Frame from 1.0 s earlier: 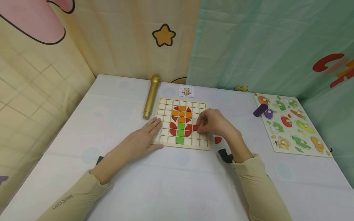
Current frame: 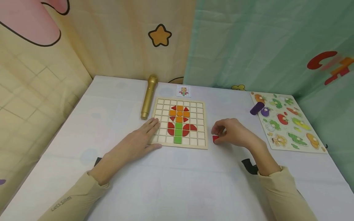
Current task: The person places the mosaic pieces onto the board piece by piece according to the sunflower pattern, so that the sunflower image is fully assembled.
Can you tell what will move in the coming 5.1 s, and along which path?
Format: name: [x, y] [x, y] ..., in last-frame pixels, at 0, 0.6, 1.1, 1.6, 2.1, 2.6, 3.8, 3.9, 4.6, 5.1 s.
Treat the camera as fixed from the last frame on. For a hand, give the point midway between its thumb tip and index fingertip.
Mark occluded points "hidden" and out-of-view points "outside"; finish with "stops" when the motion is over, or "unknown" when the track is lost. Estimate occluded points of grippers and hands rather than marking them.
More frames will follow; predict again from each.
red quarter-circle mosaic piece: [215, 139] [213, 139] [199, 128] [178, 126] [164, 124] stops
right hand: [213, 139] [212, 140] [197, 130] [177, 124] [164, 121] [162, 122] [162, 125] [162, 125] [165, 126] [165, 126]

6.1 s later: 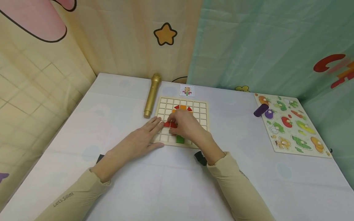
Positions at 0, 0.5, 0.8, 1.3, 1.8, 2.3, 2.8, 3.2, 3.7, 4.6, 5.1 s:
right hand: [167, 127] [175, 124] [185, 128] [186, 131] [186, 130] [190, 124] [193, 119] [192, 118] [190, 119] [183, 127] [181, 131]

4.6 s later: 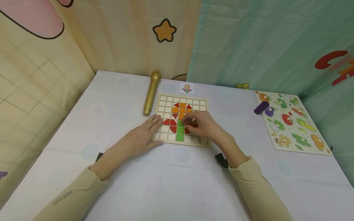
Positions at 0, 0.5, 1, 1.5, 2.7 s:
right hand: [182, 126] [181, 129] [181, 133] [180, 134] [185, 129]

